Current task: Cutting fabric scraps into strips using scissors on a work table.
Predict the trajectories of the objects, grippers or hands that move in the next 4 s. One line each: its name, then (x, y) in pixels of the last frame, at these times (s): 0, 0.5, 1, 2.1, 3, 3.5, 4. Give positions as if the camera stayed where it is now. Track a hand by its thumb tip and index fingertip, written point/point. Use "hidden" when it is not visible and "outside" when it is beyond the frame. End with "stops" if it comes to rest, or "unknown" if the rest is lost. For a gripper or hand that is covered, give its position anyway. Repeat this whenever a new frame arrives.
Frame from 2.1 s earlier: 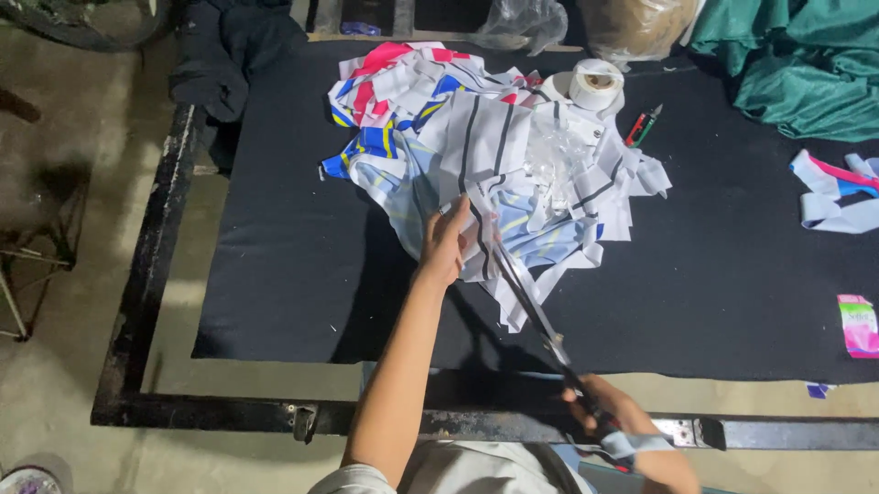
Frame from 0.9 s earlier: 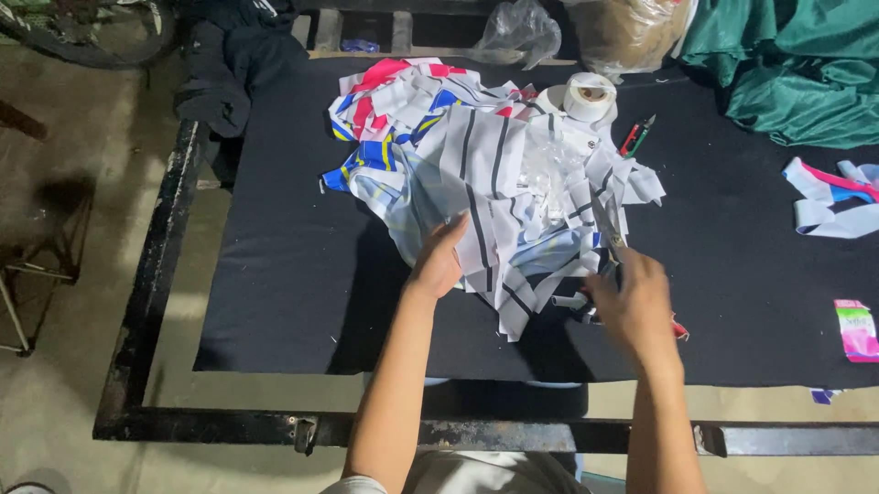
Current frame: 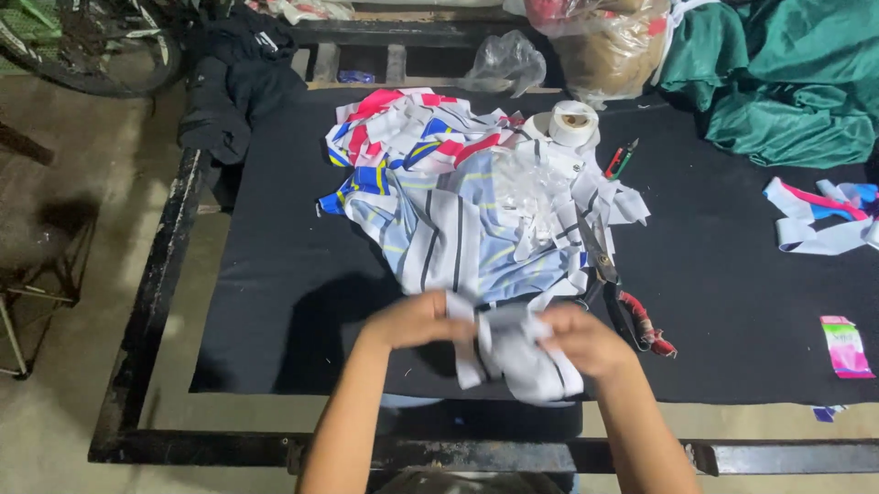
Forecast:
white fabric with black stripes: (488, 322) (543, 27) (464, 193) (467, 204) (474, 213) stops
left hand: (475, 328)/(482, 325) outside (465, 227)/(463, 229) (476, 237)/(465, 247) (485, 241)/(491, 245) (476, 241)/(476, 254) (502, 243)/(477, 252)
right hand: (540, 341)/(523, 334) (575, 81)/(565, 56) (500, 250)/(504, 232) (480, 318)/(476, 297) (510, 253)/(508, 256) (525, 249)/(521, 256) (518, 248)/(515, 249)

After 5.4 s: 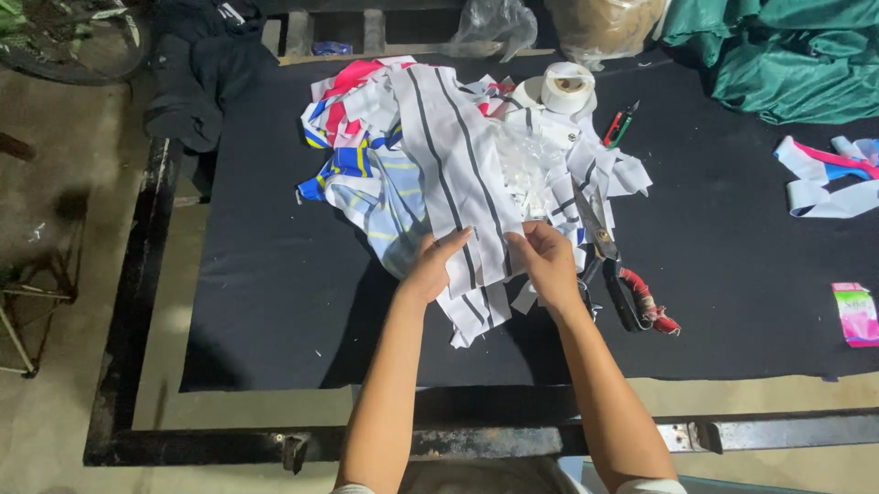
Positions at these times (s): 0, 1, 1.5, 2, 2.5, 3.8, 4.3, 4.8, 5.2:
large tailor's scissors: (608, 252) (601, 251) (599, 256) (604, 276) (550, 337) (514, 341) (499, 317) (491, 306) (495, 306)
left hand: (474, 231)/(455, 234) (458, 233)/(453, 238) (468, 228)/(458, 232) (450, 226)/(437, 230) (444, 228)/(440, 224) (449, 227)/(453, 220) (458, 233)/(455, 230) stops
right hand: (510, 232)/(509, 232) (579, 301)/(618, 292) (603, 288)/(602, 289) (641, 289)/(588, 304) (573, 397)/(560, 388) (537, 396)/(517, 384) (528, 367)/(499, 362) (511, 353)/(496, 355) (508, 356)/(501, 356)

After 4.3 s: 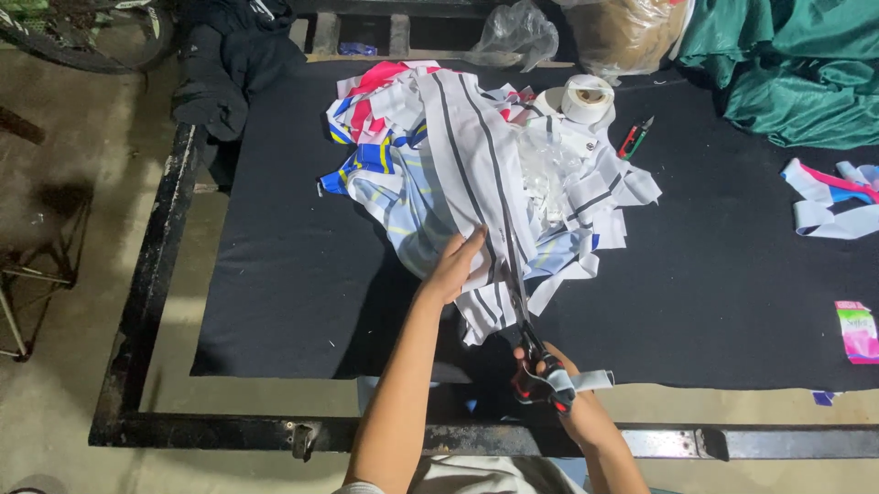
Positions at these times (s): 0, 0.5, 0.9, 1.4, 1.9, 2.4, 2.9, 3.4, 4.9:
large tailor's scissors: (522, 312) (515, 301) (517, 302) (517, 305) (516, 304) (518, 304) (519, 304) (522, 303) (651, 271)
left hand: (481, 231)/(474, 229) (477, 230)/(474, 228) (477, 230)/(476, 226) (477, 233)/(477, 227) (477, 232)/(476, 227) (477, 234)/(478, 226) (475, 233)/(479, 230) (476, 234)/(479, 228) (488, 208)/(470, 216)
right hand: (549, 363)/(516, 359) (531, 348)/(514, 351) (526, 352)/(518, 353) (521, 355)/(518, 358) (519, 354)/(517, 363) (518, 354)/(521, 366) (520, 356)/(524, 364) (523, 356)/(535, 367) (610, 311)/(659, 289)

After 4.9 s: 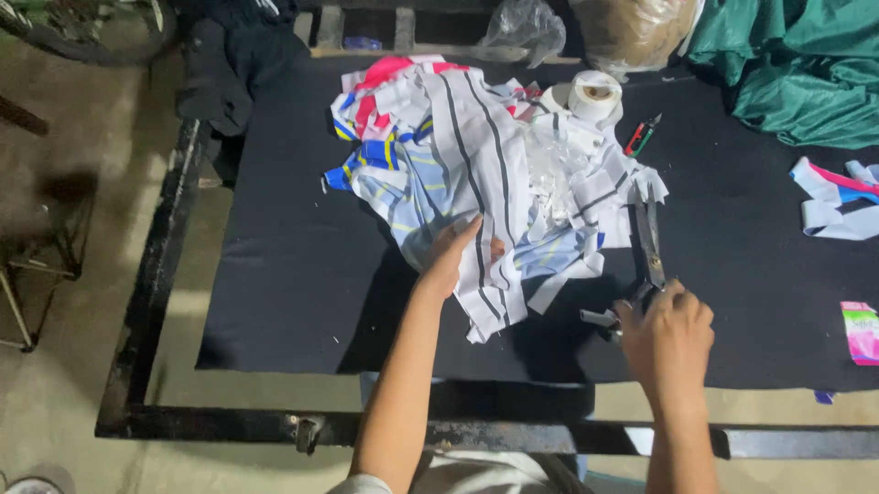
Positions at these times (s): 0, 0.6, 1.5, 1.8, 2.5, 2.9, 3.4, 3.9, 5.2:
white fabric with black stripes: (483, 203) (496, 226) (521, 182) (547, 61) (475, 172) (485, 177) (489, 191) (483, 208) (473, 224)
left hand: (492, 206)/(474, 214) (536, 277)/(517, 327) (499, 163)/(489, 192) (518, 110)/(507, 111) (508, 209)/(476, 204) (505, 189)/(489, 181) (485, 164)/(494, 167) (422, 171)/(457, 158) (402, 153)/(425, 137)
right hand: (613, 310)/(663, 288) (521, 281)/(500, 274) (563, 137)/(561, 108) (567, 93)/(585, 56) (513, 243)/(526, 207) (508, 252)/(520, 209) (484, 286)/(484, 248) (507, 312)/(496, 300) (506, 270)/(511, 248)

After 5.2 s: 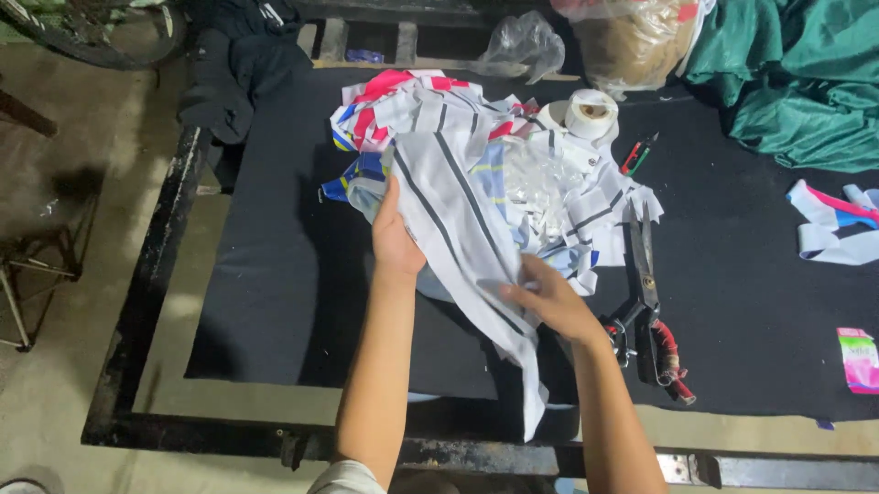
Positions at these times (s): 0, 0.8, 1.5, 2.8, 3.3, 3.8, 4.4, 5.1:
large tailor's scissors: (650, 295) (647, 294) (628, 301) (515, 349) (514, 349) (503, 313) (501, 296) (495, 310)
white fabric with black stripes: (464, 240) (467, 238) (469, 234) (462, 230) (463, 230) (468, 225) (465, 219) (468, 226)
left hand: (394, 168)/(419, 152) (443, 191)/(416, 199) (455, 226)/(465, 198) (446, 195)/(447, 189) (446, 197)/(453, 192) (468, 214)/(461, 203) (460, 216)/(464, 202) (460, 207)/(470, 206)
right hand: (496, 287)/(503, 264) (618, 340)/(648, 340) (638, 326)/(617, 325) (530, 418)/(512, 393) (526, 419)/(514, 386) (528, 377)/(496, 368) (517, 356)/(497, 348) (521, 373)/(486, 356)

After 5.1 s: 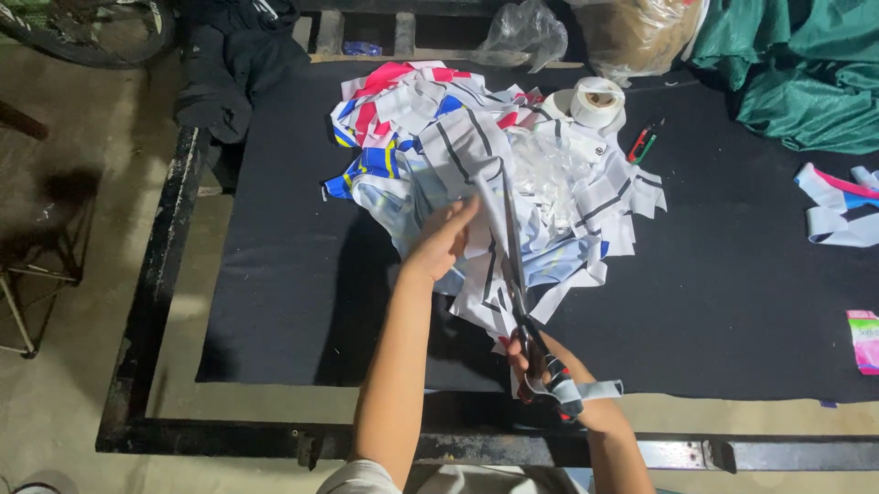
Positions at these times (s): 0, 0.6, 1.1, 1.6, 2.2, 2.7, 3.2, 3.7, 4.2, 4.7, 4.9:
large tailor's scissors: (519, 307) (522, 312) (518, 310) (505, 318) (505, 330) (507, 326) (507, 330) (510, 330) (517, 322) stops
white fabric with black stripes: (481, 220) (483, 218) (482, 221) (482, 228) (472, 227) (469, 235) (467, 243) (472, 235) (494, 243) (480, 243) (477, 242)
left hand: (473, 201)/(481, 199) (483, 221)/(474, 201) (469, 211)/(474, 195) (464, 191)/(470, 177) (444, 176)/(455, 178) (414, 172)/(433, 159) (417, 184)/(420, 163) (413, 176)/(423, 157) (462, 197)/(479, 176) (450, 187)/(447, 164) (444, 185)/(449, 166)
right hand: (545, 369)/(506, 352) (544, 377)/(509, 358) (525, 371)/(504, 350) (520, 384)/(499, 371) (525, 372)/(499, 377) (517, 385)/(504, 375) (530, 407)/(507, 384) (541, 407)/(512, 387) (545, 403)/(514, 373) (533, 396)/(517, 372) (522, 382)/(518, 374)

